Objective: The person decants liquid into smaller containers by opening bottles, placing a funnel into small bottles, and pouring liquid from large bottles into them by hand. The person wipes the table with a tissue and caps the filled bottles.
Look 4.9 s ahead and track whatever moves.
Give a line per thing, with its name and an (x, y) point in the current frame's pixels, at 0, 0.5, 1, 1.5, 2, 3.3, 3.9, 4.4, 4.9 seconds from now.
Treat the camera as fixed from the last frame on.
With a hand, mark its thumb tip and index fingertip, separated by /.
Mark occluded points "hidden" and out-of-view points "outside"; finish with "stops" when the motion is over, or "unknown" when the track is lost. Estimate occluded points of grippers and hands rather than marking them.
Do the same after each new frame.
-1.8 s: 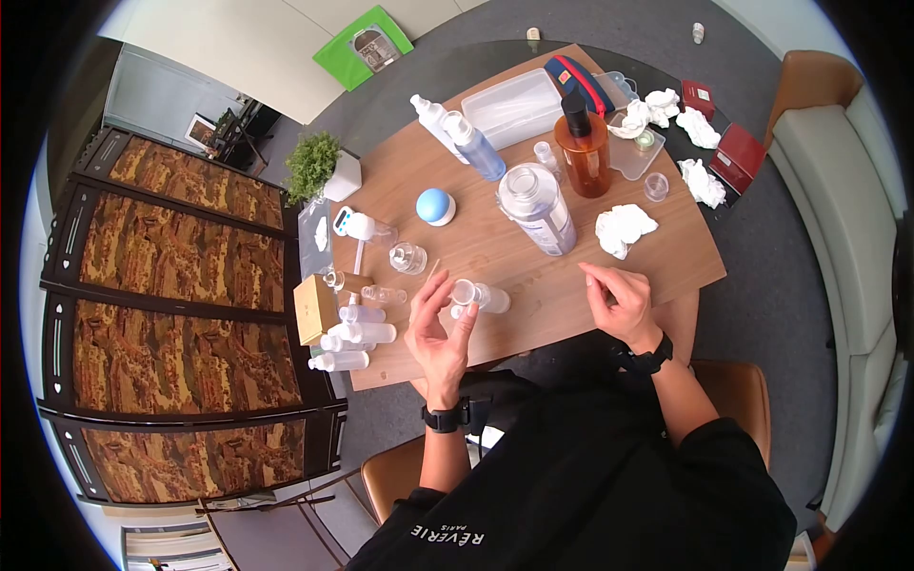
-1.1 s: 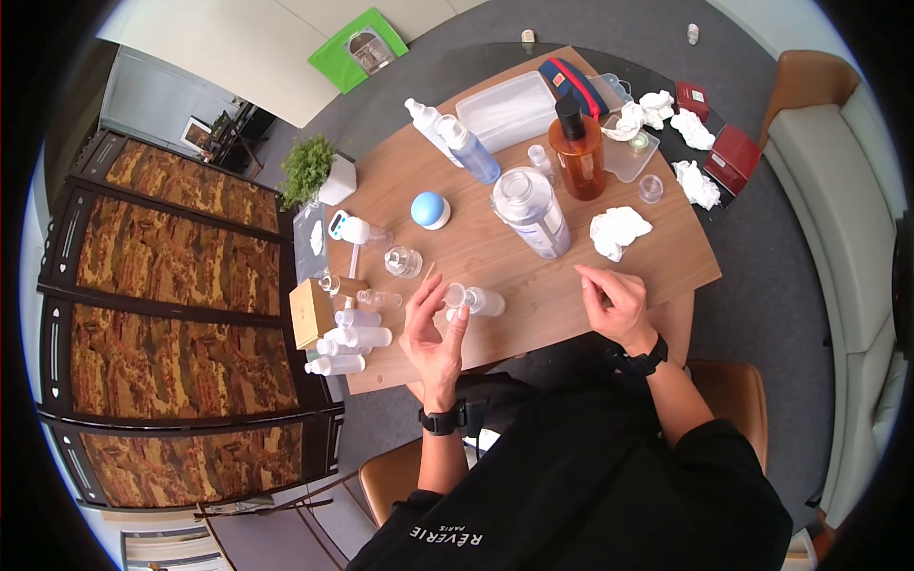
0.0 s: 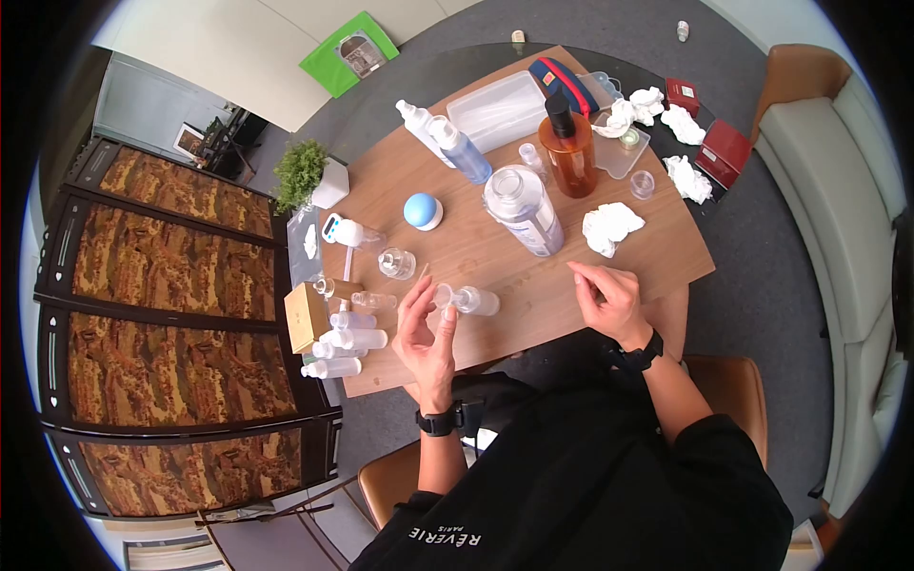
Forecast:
small clear funnel: (443, 294) (429, 296) (416, 304) (423, 303) (429, 300) (429, 300) (429, 300) (429, 300) hidden
white spray pump with tube: hidden hidden hidden hidden (402, 329) (402, 329) (403, 331) (372, 351) (436, 300)
left hand: (455, 309)/(436, 285) (435, 307)/(420, 285) (427, 305)/(408, 294) (428, 306)/(408, 292) (451, 317)/(441, 305) (450, 326)/(436, 314) (418, 330)/(400, 323) (377, 357)/(360, 341) (447, 308)/(435, 279)
right hand: (579, 275)/(573, 264) (579, 276)/(571, 264) (578, 275)/(570, 265) (577, 274)/(569, 264) (577, 273)/(570, 262) (575, 276)/(564, 266) (536, 301)/(522, 275) (469, 318)/(466, 283) (470, 318)/(469, 286)

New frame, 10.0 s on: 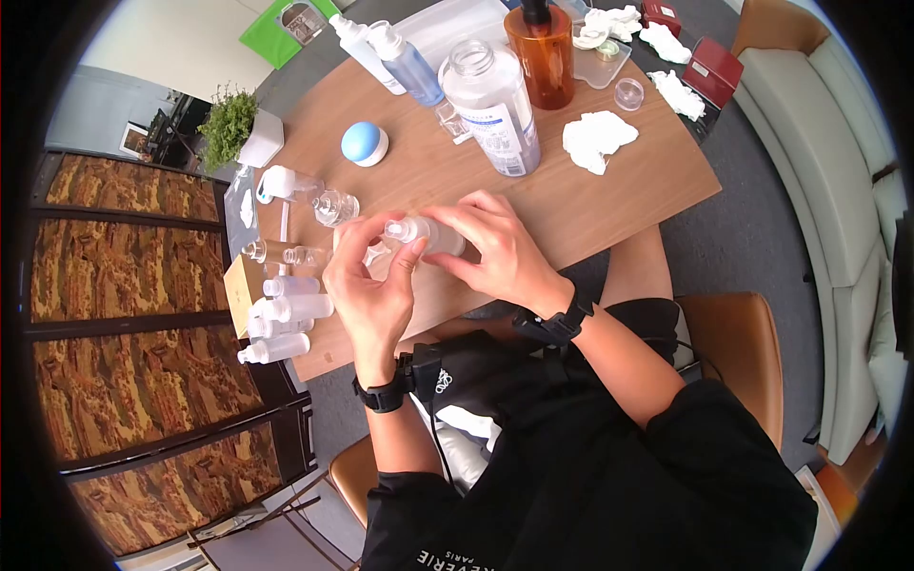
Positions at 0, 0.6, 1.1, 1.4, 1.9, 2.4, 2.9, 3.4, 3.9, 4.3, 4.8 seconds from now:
white spray pump with tube: (401, 230) (407, 229) (406, 231) (414, 225) (403, 223) (340, 234) (318, 252) (406, 235) stops
left hand: (418, 239)/(396, 218) (412, 244)/(404, 213) (429, 243)/(406, 216) (423, 245)/(405, 212) (423, 240)/(395, 213) (363, 243)/(323, 218) (340, 258)/(299, 239) (419, 244)/(398, 221) (412, 241)/(392, 224) (419, 238)/(397, 220) (416, 236)/(392, 228)

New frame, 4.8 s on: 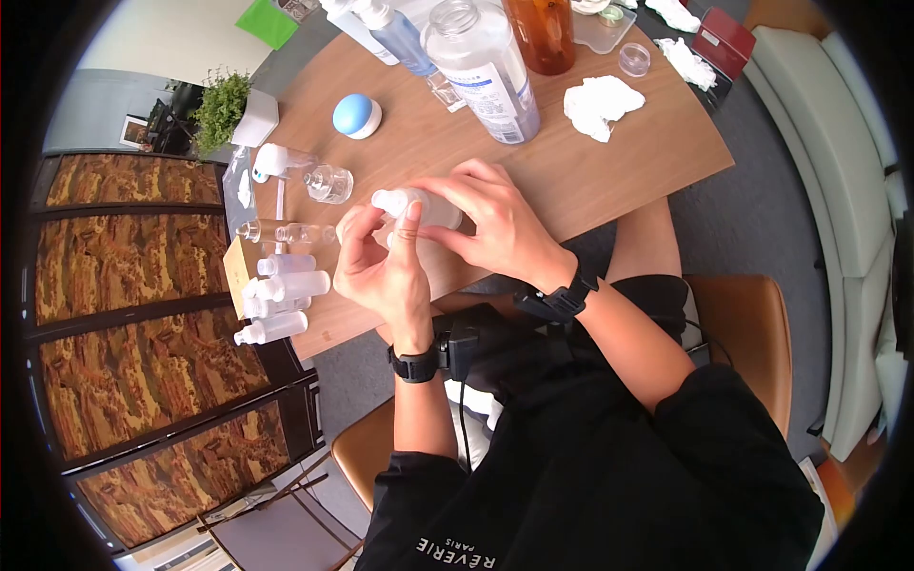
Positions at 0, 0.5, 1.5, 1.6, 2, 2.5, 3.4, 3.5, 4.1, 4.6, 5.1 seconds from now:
left hand: (406, 208)/(381, 200) (402, 211)/(389, 182) (401, 206)/(376, 189) (399, 208)/(373, 190) (413, 213)/(380, 181) (429, 215)/(384, 169) (419, 213)/(373, 171) (414, 210)/(370, 172) (420, 212)/(370, 180) (425, 206)/(378, 184) (414, 207)/(382, 191)
right hand: (430, 234)/(421, 187) (428, 233)/(416, 183) (429, 233)/(418, 184) (428, 231)/(417, 184) (428, 233)/(416, 183) (430, 231)/(419, 184) (428, 232)/(419, 184) (428, 234)/(419, 187) (428, 231)/(418, 185) (428, 232)/(416, 186) (446, 217)/(417, 179)

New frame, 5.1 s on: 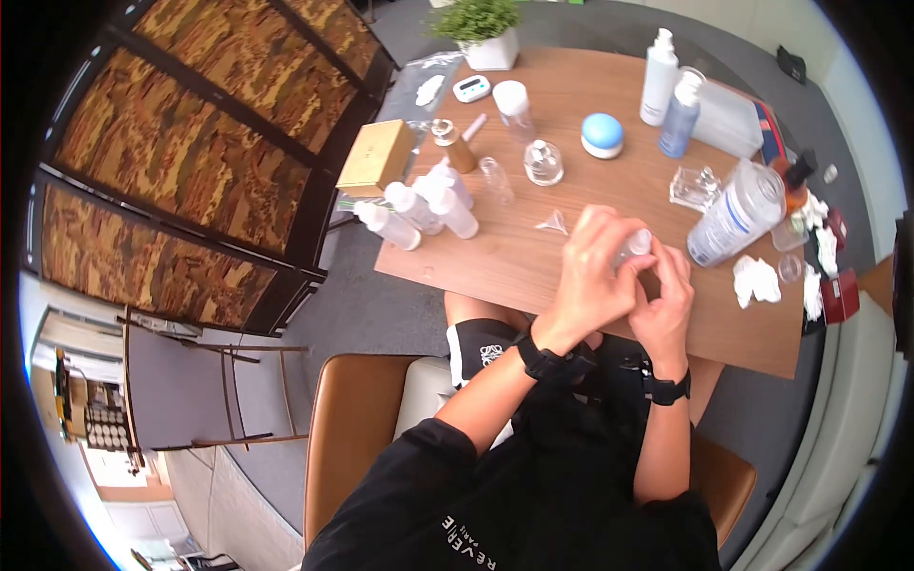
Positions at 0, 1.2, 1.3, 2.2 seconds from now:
small frosted bottle: (631, 254) (434, 248) (435, 243) (447, 235)
white spray pump with tube: (640, 241) (407, 232) (414, 229) (424, 223)
left hand: (642, 256)/(640, 229) (425, 234)/(399, 227) (428, 231)/(402, 224) (533, 246)/(525, 217)
right hand: (634, 275)/(646, 236) (645, 280)/(647, 264) stops

